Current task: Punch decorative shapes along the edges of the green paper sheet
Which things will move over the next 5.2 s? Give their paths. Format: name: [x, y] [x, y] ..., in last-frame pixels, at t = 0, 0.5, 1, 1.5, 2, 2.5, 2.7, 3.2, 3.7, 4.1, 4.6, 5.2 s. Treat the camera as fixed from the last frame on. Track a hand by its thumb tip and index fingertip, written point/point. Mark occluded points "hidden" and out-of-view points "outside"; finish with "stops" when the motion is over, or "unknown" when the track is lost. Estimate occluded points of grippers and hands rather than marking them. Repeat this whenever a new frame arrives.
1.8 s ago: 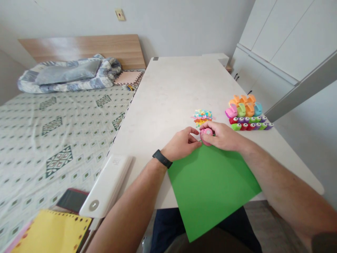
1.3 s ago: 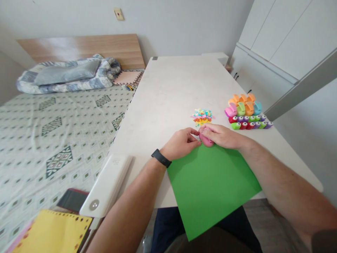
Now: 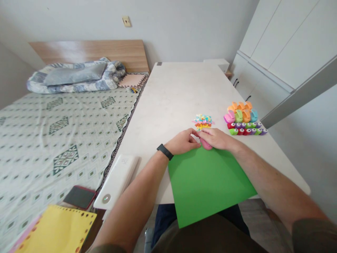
pink craft punch: [206, 143] [205, 143] [205, 144] [204, 144] [208, 135] [215, 127] [216, 124] [211, 125] [212, 125] [212, 126] [214, 127] [217, 126]
left hand: [201, 146]/[199, 138] [201, 147]/[199, 139] [201, 147]/[199, 139] [201, 147]/[199, 139] [201, 148]/[200, 142] [204, 150]/[201, 147] stops
right hand: [199, 133]/[204, 141] [199, 132]/[204, 141] [201, 134]/[204, 143] [200, 134]/[202, 142] [208, 125]/[205, 130] [219, 115]/[214, 121] [222, 113]/[216, 118] [213, 117]/[212, 119] [218, 112]/[212, 118] [213, 117]/[211, 121] [215, 119]/[211, 119] [217, 119]/[212, 118]

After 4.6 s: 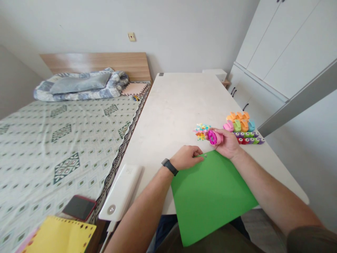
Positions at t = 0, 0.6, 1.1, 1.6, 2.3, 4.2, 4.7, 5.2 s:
green paper sheet: [212, 195] [211, 194] [215, 199] [216, 199] [216, 199] [204, 202] [204, 203] [208, 201]
pink craft punch: [214, 137] [217, 137] [223, 139] [221, 140] [215, 142] [146, 126] stops
left hand: [204, 159]/[202, 157] [204, 160]/[202, 159] [206, 166]/[205, 168] [207, 165]/[205, 166] [206, 165]/[205, 164] [205, 162]/[208, 145] [204, 162]/[211, 149] [204, 164]/[204, 163]
right hand: [215, 130]/[211, 130] [217, 130]/[212, 129] [220, 130]/[217, 131] [217, 131]/[215, 132] [210, 134]/[211, 134] [139, 122]/[149, 121] [142, 125]/[149, 122] [154, 121]/[157, 116]

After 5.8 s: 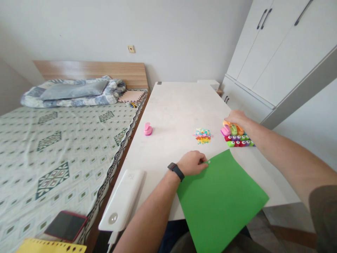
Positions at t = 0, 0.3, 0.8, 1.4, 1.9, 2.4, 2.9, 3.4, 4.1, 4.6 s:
green paper sheet: [220, 198] [220, 198] [217, 194] [214, 193] stops
orange craft punch: [226, 122] [226, 122] [216, 122] [211, 144] [211, 146] [212, 148] [214, 152] stops
left hand: [207, 165]/[205, 165] [207, 166]/[205, 166] [208, 162]/[204, 164] stops
right hand: [225, 120]/[230, 118] [224, 120]/[227, 119] [217, 115]/[219, 117] [208, 141]/[205, 140] [208, 141]/[205, 141] [208, 144]/[206, 144] [208, 150]/[206, 150] [210, 150]/[209, 153] stops

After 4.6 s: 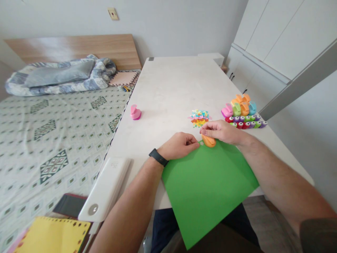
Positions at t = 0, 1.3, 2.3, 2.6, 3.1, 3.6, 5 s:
orange craft punch: [209, 140] [207, 122] [178, 113] [174, 110] [173, 106] [170, 107] [142, 113]
right hand: [202, 132]/[203, 137] [209, 110]/[207, 117] [178, 98]/[182, 109] [173, 98]/[173, 107] [171, 99]/[169, 107] [169, 100]/[164, 107] [139, 105]/[148, 107]

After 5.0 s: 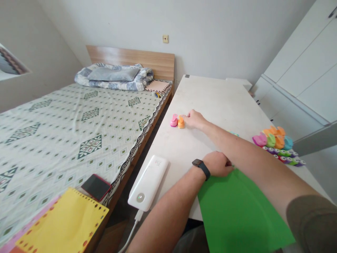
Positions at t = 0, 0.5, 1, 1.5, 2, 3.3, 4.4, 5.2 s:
green paper sheet: hidden [247, 213] [252, 223] [251, 226] [248, 220] [246, 206] [237, 199] [235, 200]
orange craft punch: [271, 131] [271, 131] [271, 131] [271, 131] [271, 131] hidden [247, 155] [246, 160]
right hand: [183, 115]/[188, 118] [236, 134]/[238, 136] [252, 164]/[248, 164] [238, 160]/[231, 159] [245, 144]/[241, 142] unknown

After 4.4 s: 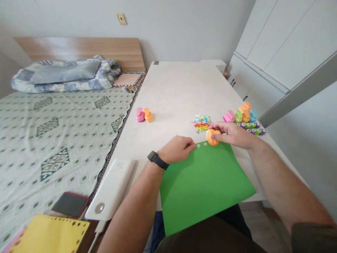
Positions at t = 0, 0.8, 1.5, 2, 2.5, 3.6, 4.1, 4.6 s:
orange craft punch: [213, 137] [213, 142] [213, 142] [212, 143] [211, 141] [214, 122] stops
right hand: [212, 138]/[208, 132] [210, 143]/[209, 137] [209, 143]/[209, 137] [208, 143]/[208, 138] [207, 142]/[207, 136] [214, 124]/[215, 116] [211, 125]/[215, 117] [223, 113]/[217, 118]

